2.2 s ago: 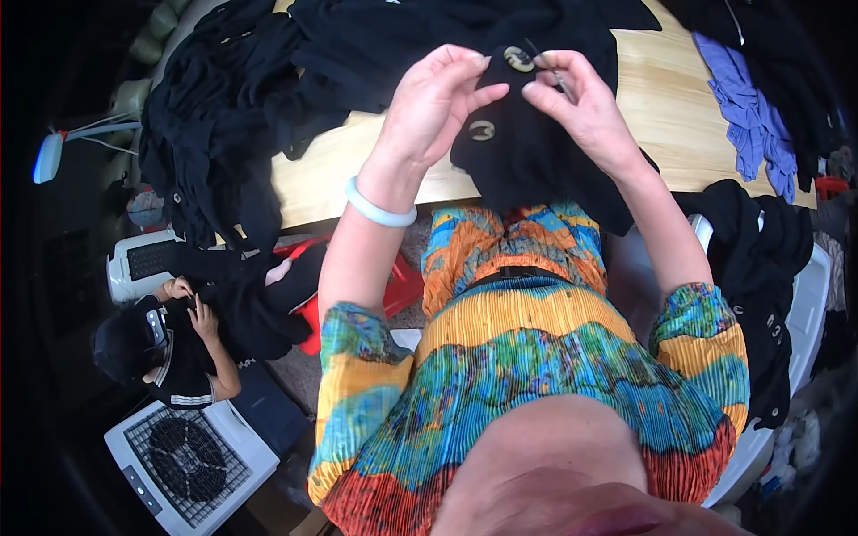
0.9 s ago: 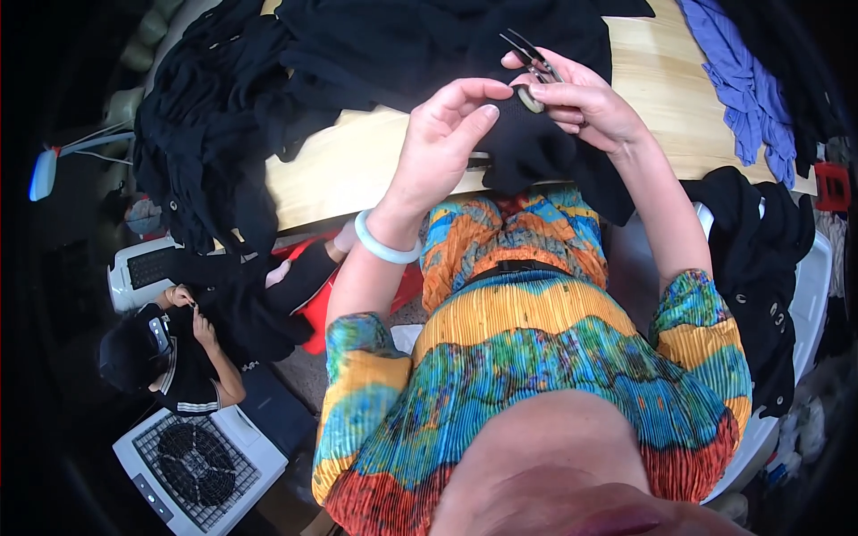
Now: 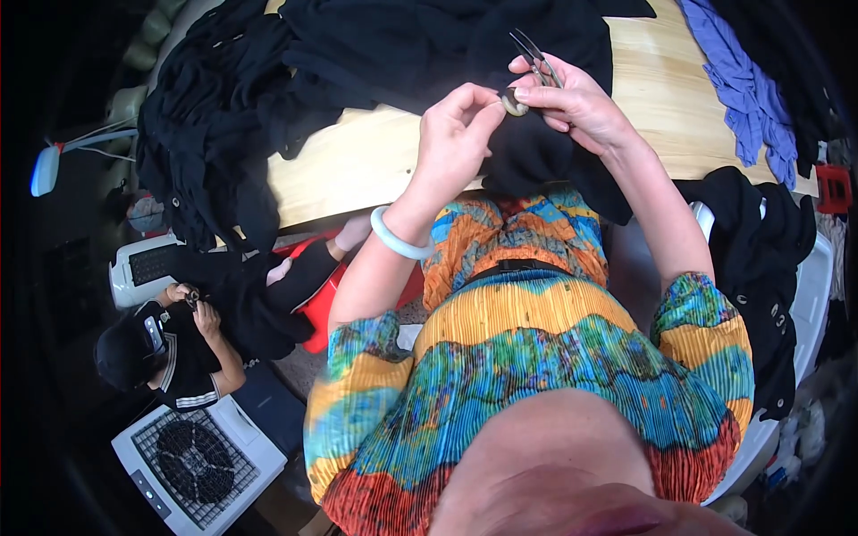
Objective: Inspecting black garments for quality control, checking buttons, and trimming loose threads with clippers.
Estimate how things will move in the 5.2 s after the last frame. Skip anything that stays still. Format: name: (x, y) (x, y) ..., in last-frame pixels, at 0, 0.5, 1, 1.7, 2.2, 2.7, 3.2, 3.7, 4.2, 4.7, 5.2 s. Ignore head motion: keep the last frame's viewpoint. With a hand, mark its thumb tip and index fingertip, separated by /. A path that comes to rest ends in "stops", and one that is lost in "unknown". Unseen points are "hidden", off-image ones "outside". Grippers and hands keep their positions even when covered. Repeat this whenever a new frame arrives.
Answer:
metal thread clippers: (539, 62) (527, 111) (525, 102) (559, 57) (554, 59) (581, 37) (532, 62) (529, 67) (517, 98) (521, 92) (528, 75)
left hand: (500, 107)/(503, 107) (500, 85)/(502, 89) (501, 87)/(501, 92) (429, 94)/(436, 100) (492, 109)/(494, 94) (474, 119)/(480, 70) (502, 100)/(501, 78) (493, 92)/(487, 86) (483, 76)/(488, 79) (503, 85)/(506, 89) (464, 74)/(470, 79)
right hand: (524, 87)/(517, 72) (549, 119)/(535, 129) (543, 105)/(534, 122) (575, 72)/(555, 79) (546, 86)/(537, 46) (562, 56)/(557, 22) (529, 98)/(510, 67) (520, 91)/(510, 67) (538, 104)/(529, 110) (541, 94)/(530, 108) (549, 78)/(532, 89)

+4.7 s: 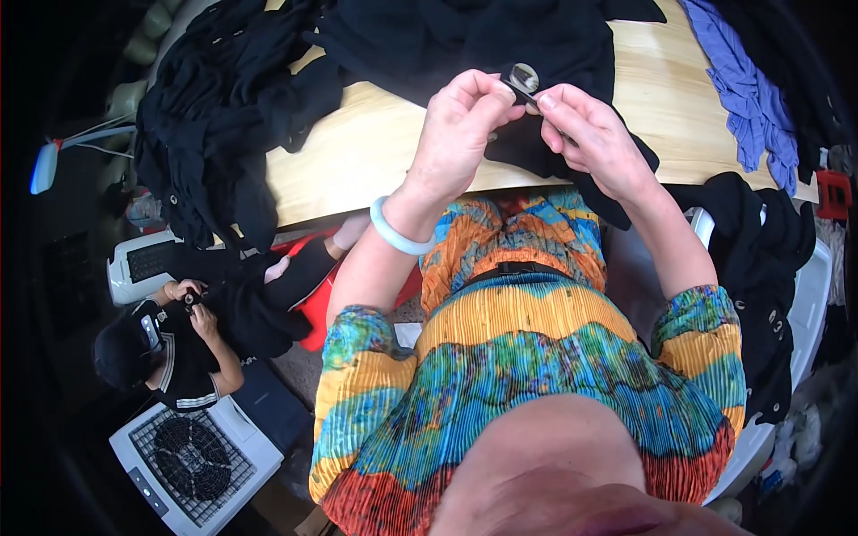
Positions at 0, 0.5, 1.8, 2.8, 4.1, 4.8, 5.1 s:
metal thread clippers: (526, 95) (533, 78) (534, 107) (569, 34) (538, 68) (532, 78) (526, 93)
left hand: (507, 87)/(510, 91) (468, 75)/(474, 81) (491, 80)/(494, 80) (452, 80)/(461, 70) (482, 113)/(482, 87) (492, 117)/(488, 120) (483, 91)/(488, 96)
right hand: (545, 98)/(534, 111) (554, 82)/(536, 92) (547, 104)/(531, 115) (558, 57)/(554, 38) (540, 103)/(515, 58) (526, 106)/(507, 71) (552, 109)/(529, 109)

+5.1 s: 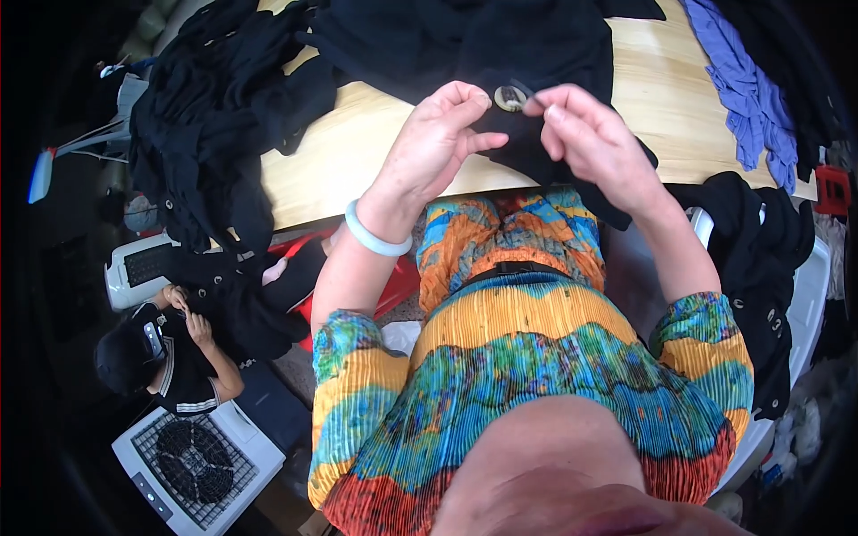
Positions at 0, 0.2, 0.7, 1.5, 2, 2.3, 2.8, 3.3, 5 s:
metal thread clippers: (527, 94) (542, 120) (527, 104) (602, 59) (510, 90) (648, 137) (846, 310) hidden hidden
black buttoned garment: (489, 60) (493, 60) (493, 59) (503, 82) (498, 51) (499, 41) (588, 91) (561, 50) outside
left hand: (482, 92)/(488, 97) (497, 86)/(500, 91) (509, 101)/(509, 102) (447, 110)/(444, 108) (461, 116)/(468, 106) (496, 109)/(519, 102) (572, 55)/(576, 41) (530, 36)/(554, 14) outside
right hand: (553, 110)/(530, 110) (555, 120)/(530, 129) (546, 112)/(527, 124) (585, 67)/(584, 69) (497, 118)/(495, 77) (611, 178)/(604, 146) unknown

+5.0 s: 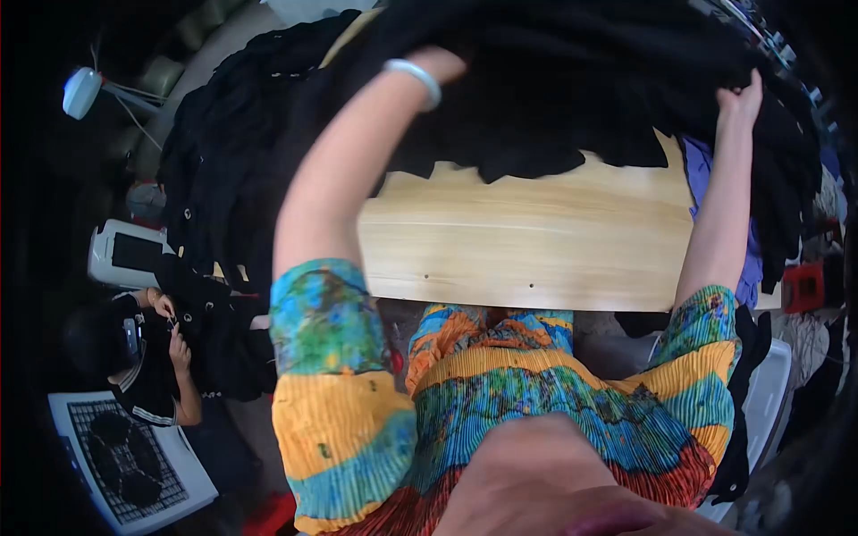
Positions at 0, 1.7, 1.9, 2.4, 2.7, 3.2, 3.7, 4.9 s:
metal thread clippers: (737, 91) (533, 182) (554, 187) (558, 157) (662, 172) (550, 187) (600, 207) (507, 171)
black buttoned garment: (563, 94) (494, 94) stops
black buttoned garment: hidden (250, 141) (226, 151) (400, 178) (467, 184) (463, 214) (463, 214) (465, 229)
left hand: (466, 60)/(455, 62) (166, 98)/(173, 95) (109, 59)/(111, 49) unknown
right hand: (753, 65)/(744, 60) (534, 183)/(514, 162) (548, 186)/(533, 166) (530, 149)/(528, 117) (655, 147)/(653, 158) (526, 208)/(537, 162) (589, 224)/(593, 192) (483, 206)/(471, 176)

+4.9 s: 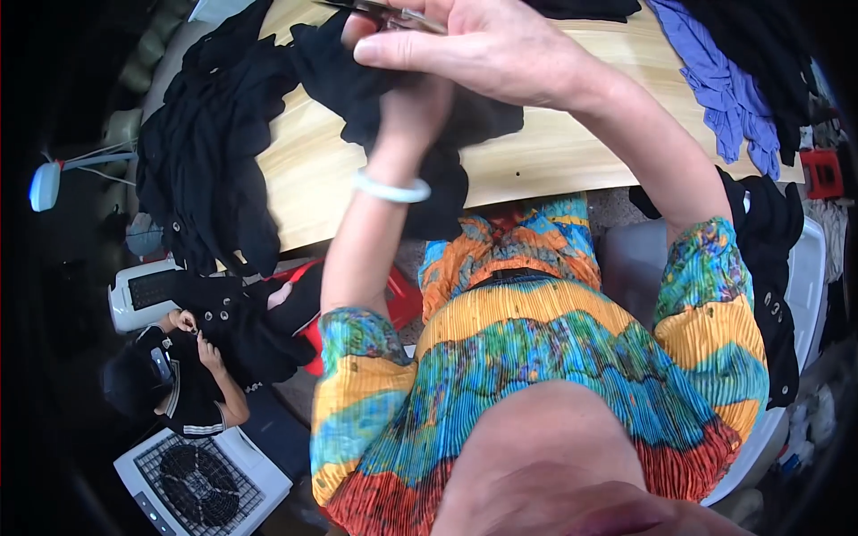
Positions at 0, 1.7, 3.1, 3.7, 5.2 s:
metal thread clippers: (395, 16) (431, 139) hidden (579, 96) (558, 85)
black buttoned garment: (402, 107) (511, 95) (459, 73) (481, 107) (467, 97)
left hand: (443, 30)/(449, 22) (361, 139)/(409, 127) (353, 85)/(362, 69) (497, 134)/(500, 99) (504, 105)/(508, 104)
right hand: (373, 55)/(366, 40) (412, 147)/(407, 122) unknown

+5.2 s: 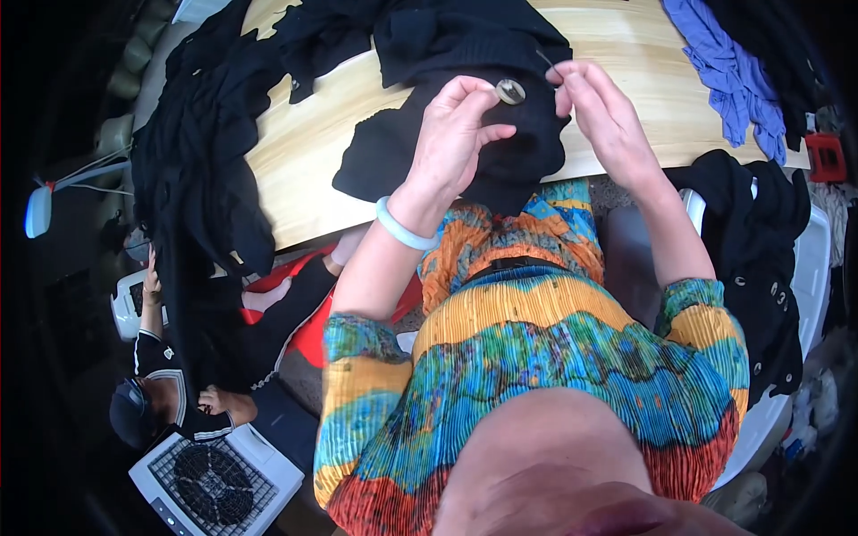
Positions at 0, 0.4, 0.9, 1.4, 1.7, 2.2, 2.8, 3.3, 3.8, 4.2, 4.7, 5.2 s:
metal thread clippers: (550, 64) (531, 114) (545, 123) (537, 125) (535, 143) (528, 118) (527, 119) (527, 118) (532, 120) (545, 66) (543, 74) (553, 58)
left hand: (491, 88)/(496, 88) (500, 88)/(505, 90) (500, 89)/(502, 81) (499, 92)/(499, 83) (493, 88)/(493, 87) (498, 90)/(500, 88) (498, 95)/(498, 95) (495, 97)/(495, 97) (493, 99)/(496, 99) (461, 93)/(466, 90) (490, 118)/(491, 100) (446, 91)/(458, 96)
right hand: (562, 79)/(551, 76) (549, 118)/(532, 135) (552, 115)/(534, 134) (544, 117)/(527, 136) (532, 124)/(516, 144) (535, 111)/(517, 127) (535, 111)/(521, 130) (535, 115)/(523, 133) (531, 105)/(520, 125) (556, 84)/(542, 79) (523, 107)/(517, 63) (543, 86)/(527, 64)

